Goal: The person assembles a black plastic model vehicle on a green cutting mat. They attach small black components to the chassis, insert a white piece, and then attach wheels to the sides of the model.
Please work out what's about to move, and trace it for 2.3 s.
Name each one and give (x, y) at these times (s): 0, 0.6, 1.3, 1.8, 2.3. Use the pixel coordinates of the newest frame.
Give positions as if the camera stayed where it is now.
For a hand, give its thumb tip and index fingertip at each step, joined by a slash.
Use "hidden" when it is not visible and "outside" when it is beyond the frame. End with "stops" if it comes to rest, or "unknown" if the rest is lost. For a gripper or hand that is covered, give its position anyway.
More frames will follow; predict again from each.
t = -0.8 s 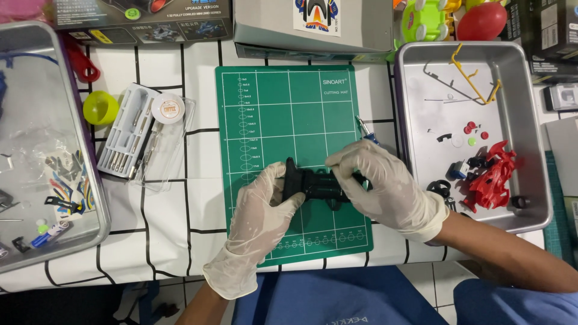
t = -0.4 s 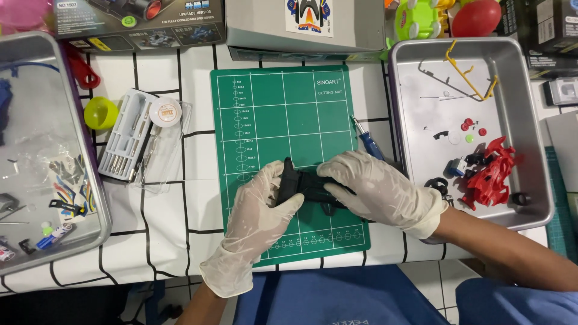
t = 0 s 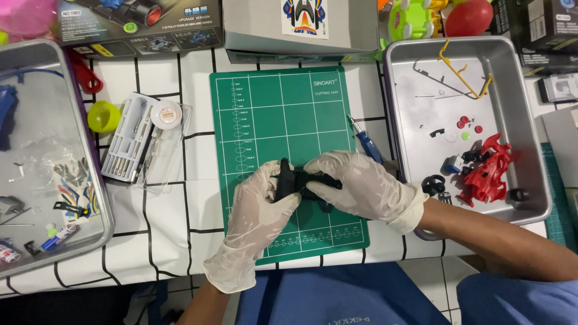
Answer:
left hand: (299, 197)/(294, 167) (293, 200)/(293, 177) (294, 199)/(290, 182) (295, 200)/(292, 183) (283, 195)/(259, 170)
right hand: (307, 185)/(306, 172) (309, 183)/(303, 171) (309, 182)/(304, 169) (345, 159)/(337, 150) (487, 155)/(480, 131)

